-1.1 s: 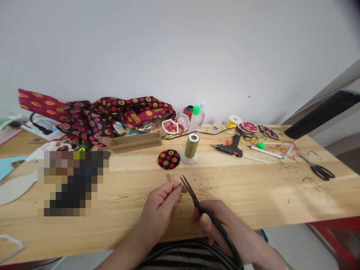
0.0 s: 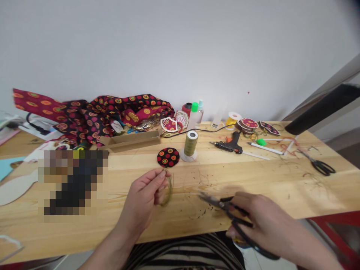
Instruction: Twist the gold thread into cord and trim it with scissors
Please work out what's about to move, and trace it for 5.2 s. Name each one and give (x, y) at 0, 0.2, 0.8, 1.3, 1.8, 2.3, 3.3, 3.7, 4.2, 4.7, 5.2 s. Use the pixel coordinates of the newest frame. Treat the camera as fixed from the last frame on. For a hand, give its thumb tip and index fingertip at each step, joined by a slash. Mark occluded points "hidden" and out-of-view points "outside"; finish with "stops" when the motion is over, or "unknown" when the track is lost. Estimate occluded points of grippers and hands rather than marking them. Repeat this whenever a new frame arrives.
large black-handled scissors: (233, 212) (266, 190) (273, 185) stops
gold thread bundle: (169, 187) (168, 185) (169, 185) (170, 187) (175, 186) (187, 187) (186, 189) (188, 187) (188, 187) (189, 189) (192, 189)
left hand: (167, 172)/(170, 175) (163, 170)/(165, 171) (166, 170)/(168, 171) (168, 173)/(171, 175) (178, 178)/(182, 181) (189, 183)/(189, 193) (189, 183)/(189, 192) (190, 184)/(188, 196) (192, 186)/(190, 197) (193, 189)/(196, 198) (195, 186)/(195, 197)
right hand: (232, 225)/(238, 222) (261, 194)/(267, 198) (239, 181)/(235, 182) (196, 204)/(197, 208) (195, 199)/(194, 206) (195, 186)/(193, 192) (192, 190)/(190, 196) (194, 185)/(191, 187) (190, 192)/(185, 181) (191, 188)/(192, 190) (191, 182)/(197, 190)

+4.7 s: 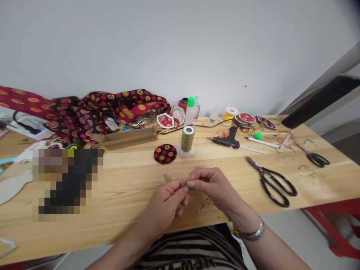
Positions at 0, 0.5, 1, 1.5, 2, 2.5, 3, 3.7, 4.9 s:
gold thread bundle: (185, 184) (188, 185) (189, 183) (188, 185) (189, 185) (188, 182) (189, 178) (188, 175) (175, 171)
left hand: (190, 184)/(193, 193) (191, 181)/(192, 192) (191, 182)/(190, 192) (192, 185)/(192, 196) (191, 185)/(194, 192) (191, 183)/(198, 185) (191, 184)/(192, 192) (191, 185)/(197, 185) (171, 167)/(167, 168)
right hand: (187, 184)/(189, 186) (187, 178)/(193, 185) (192, 173)/(186, 176) (187, 183)/(190, 186) (188, 180)/(191, 185) (190, 177)/(194, 183) (195, 167)/(187, 173) (188, 177)/(190, 183) (181, 171)/(175, 176)

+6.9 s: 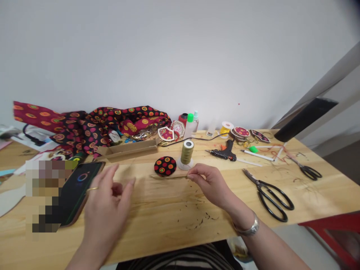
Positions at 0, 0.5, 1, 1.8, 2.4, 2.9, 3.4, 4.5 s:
large black-handled scissors: (265, 192) (265, 192) (265, 192) (265, 192) (265, 192) (264, 191) (263, 191) (201, 220)
gold thread bundle: (172, 177) (182, 185) (183, 185) (160, 191) (155, 193) (166, 181) (161, 190) (163, 178)
left hand: (134, 180)/(127, 167) (182, 189)/(188, 175) (178, 190)/(186, 186) (165, 179)/(167, 178) (159, 177)/(163, 179) (167, 181)/(172, 183) (167, 180)/(170, 181) (162, 183)/(166, 177)
right hand: (188, 175)/(188, 180) (185, 183)/(181, 190) (186, 182)/(184, 188) (188, 152)/(184, 157) (291, 38)/(282, 41) (225, 184)/(223, 195) (277, 196)/(273, 194) (195, 221)/(186, 234)

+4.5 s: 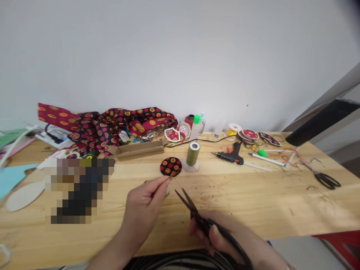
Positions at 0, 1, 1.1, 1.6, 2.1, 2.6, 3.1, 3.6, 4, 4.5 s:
large black-handled scissors: (207, 224) (207, 210) (207, 211) (209, 210) (238, 243) (270, 189) stops
gold thread bundle: (170, 179) (180, 186) (180, 187) (174, 180) (168, 178) (172, 180) (181, 185) (187, 186) (192, 189) (191, 188)
left hand: (168, 184)/(172, 178) (177, 193)/(184, 188) (178, 192)/(184, 188) (170, 186)/(174, 182) (166, 180)/(169, 175) (170, 185)/(173, 179) (180, 190)/(183, 186) (185, 191)/(188, 190) (194, 191)/(197, 199) (193, 192)/(193, 199)
right hand: (201, 225)/(191, 236) (197, 212)/(197, 217) (197, 212)/(198, 218) (196, 222)/(207, 229) (243, 269)/(236, 239) (271, 192)/(275, 193) (209, 208)/(210, 214) (208, 206)/(207, 213) (199, 193)/(199, 198) (206, 180)/(200, 183)

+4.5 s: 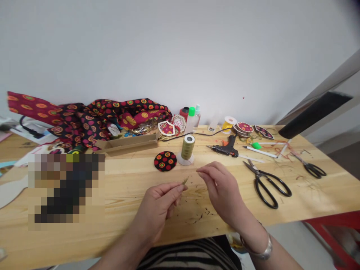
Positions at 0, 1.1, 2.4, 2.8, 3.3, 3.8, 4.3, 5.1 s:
gold thread bundle: (184, 182) (188, 192) (190, 193) (191, 193) (177, 179) (178, 187) (181, 182) (191, 196)
left hand: (187, 186)/(187, 193) (189, 190)/(188, 207) (191, 194)/(192, 207) (192, 196)/(199, 196) (179, 183)/(184, 183) (175, 182)/(176, 179) (168, 176)/(168, 165) (187, 191)/(194, 194)
right hand: (200, 174)/(194, 176) (188, 187)/(193, 192) (190, 191)/(193, 196) (190, 188)/(192, 193) (182, 190)/(172, 186) (185, 193)/(181, 202) (190, 192)/(190, 202) (192, 194)/(192, 200)

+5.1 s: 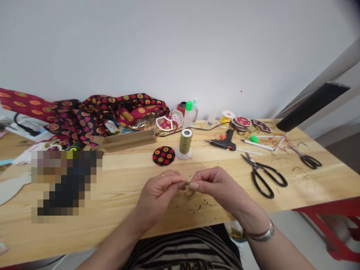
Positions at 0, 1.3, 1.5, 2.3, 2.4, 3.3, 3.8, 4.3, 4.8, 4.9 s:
gold thread bundle: (188, 187) (184, 188) (184, 188) (185, 183) (186, 180) (187, 182) (186, 185) (182, 178) stops
left hand: (185, 183)/(191, 185) (188, 183)/(193, 187) (189, 185)/(193, 189) (179, 180)/(184, 182) (187, 185)/(192, 194) (186, 188)/(192, 175) (178, 188)/(189, 186) (170, 181)/(177, 179) (163, 180)/(169, 177) (164, 180)/(169, 178)
right hand: (189, 185)/(189, 191) (188, 172)/(188, 176) (189, 173)/(188, 177) (192, 176)/(191, 182) (193, 176)/(191, 183) (191, 182)/(188, 189) (190, 182)/(188, 188) (194, 180)/(192, 186) (199, 177)/(199, 185) (200, 177)/(199, 186)

